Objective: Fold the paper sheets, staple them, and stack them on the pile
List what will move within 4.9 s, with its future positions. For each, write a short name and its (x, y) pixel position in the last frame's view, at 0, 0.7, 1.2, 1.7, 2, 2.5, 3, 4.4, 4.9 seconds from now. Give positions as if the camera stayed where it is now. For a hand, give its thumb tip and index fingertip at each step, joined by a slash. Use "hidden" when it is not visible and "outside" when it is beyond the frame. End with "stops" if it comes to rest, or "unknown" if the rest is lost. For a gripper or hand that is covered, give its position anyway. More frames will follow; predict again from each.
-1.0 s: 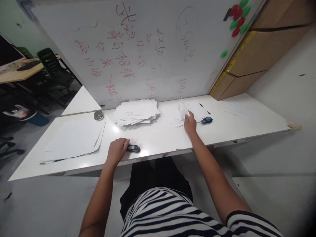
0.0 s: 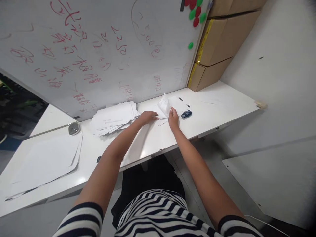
black stapler: (101, 159) (101, 159) (101, 159) (101, 159) (101, 159) (101, 159) (101, 159) (108, 160) (109, 159)
white paper sheets: (165, 106) (162, 107) (166, 107) (154, 108) (129, 138) (140, 138) (140, 144) (140, 165) (138, 167)
left hand: (157, 118)/(158, 116) (154, 116)/(155, 116) (157, 112)/(162, 111) (138, 107)/(138, 108) (103, 141)/(108, 139) (122, 144)/(124, 140) (125, 147)/(123, 138) (118, 160)/(110, 157) (118, 160)/(110, 158)
right hand: (172, 109)/(170, 107) (170, 110)/(168, 107) (164, 112)/(162, 112) (170, 111)/(179, 103) (159, 133)/(160, 116) (159, 135)/(160, 130) (159, 139)/(161, 139) (157, 161)/(157, 158) (155, 162)/(155, 159)

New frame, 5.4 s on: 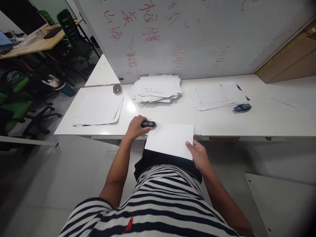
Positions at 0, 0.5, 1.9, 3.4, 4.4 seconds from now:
white paper sheets: (170, 140) (171, 139) (198, 136) (157, 86) (157, 86)
left hand: (151, 128)/(148, 122) (156, 109)/(152, 113) (148, 119)/(145, 122) (144, 117)/(143, 121) (143, 116)/(142, 120)
right hand: (186, 142)/(183, 139) (187, 141)/(185, 138) (215, 137)/(212, 135) (198, 96)/(202, 89) (201, 99)/(199, 96)

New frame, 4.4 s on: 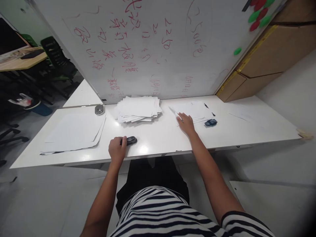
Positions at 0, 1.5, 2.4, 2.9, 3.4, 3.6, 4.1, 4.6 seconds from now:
white paper sheets: (188, 111) (161, 142) (160, 140) (159, 142) (159, 156) (159, 155) (167, 157) (156, 157)
left hand: (125, 138)/(125, 141) (145, 148)/(145, 146) (146, 142)/(144, 138) (144, 145)/(143, 141) (143, 153)/(138, 144) (143, 153)/(138, 145) (132, 147)/(128, 138) (128, 143)/(128, 139)
right hand: (178, 118)/(177, 115) (187, 147)/(186, 146) (171, 142)/(172, 140) (171, 148)/(170, 145) (176, 161)/(172, 158) (175, 161)/(171, 158) (181, 161)/(180, 159) (170, 158)/(169, 157)

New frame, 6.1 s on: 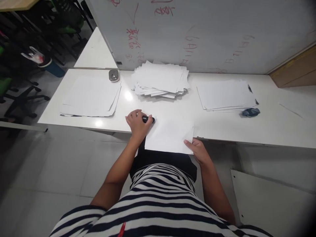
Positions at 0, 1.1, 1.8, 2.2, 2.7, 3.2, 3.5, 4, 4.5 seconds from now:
white paper sheets: (170, 136) (201, 136) (161, 80) stops
white paper sheets: (226, 95) (226, 95) (226, 95) (226, 95) (232, 92) (223, 92) (228, 94) stops
right hand: (185, 141)/(182, 140) (220, 145)/(214, 141) (175, 82)/(188, 67) (204, 98)/(216, 94) (212, 96)/(220, 88) (217, 96)/(227, 87) (211, 105)/(204, 98) (207, 104)/(209, 98) (212, 103)/(209, 98)

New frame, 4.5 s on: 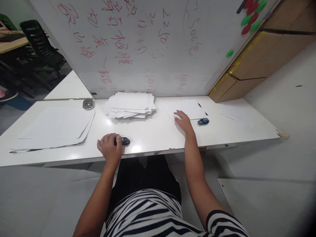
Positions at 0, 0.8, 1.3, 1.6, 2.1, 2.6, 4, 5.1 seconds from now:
white paper sheets: (186, 111) (185, 111) (168, 110) (150, 128) (149, 146) (155, 129) (153, 135) (151, 153)
left hand: (119, 137)/(119, 136) (119, 137)/(119, 136) (119, 138)/(116, 135) (129, 150)/(126, 141) (137, 145)/(136, 140) (140, 140)/(139, 128) (141, 141)/(142, 136) (112, 136)/(114, 141)
right hand: (176, 118)/(173, 114) (175, 118)/(172, 118) (162, 115)/(159, 115) (185, 129)/(183, 126) (173, 141)/(173, 136) (165, 134)/(166, 132) (166, 134)/(166, 130) (165, 154)/(165, 149)

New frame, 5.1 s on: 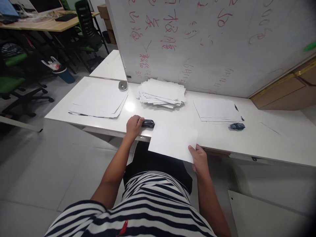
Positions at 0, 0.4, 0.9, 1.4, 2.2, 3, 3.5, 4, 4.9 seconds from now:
white paper sheets: (174, 142) (172, 143) (173, 141) (168, 140) (168, 139) (203, 135) (182, 100) (162, 91) (164, 88)
right hand: (189, 145)/(188, 142) (187, 145)/(187, 141) (189, 146)/(188, 140) (184, 143)/(182, 139) (183, 141)/(181, 138) (215, 145)/(214, 142) (198, 109)/(196, 111) (180, 94)/(188, 83) (206, 112)/(212, 106)

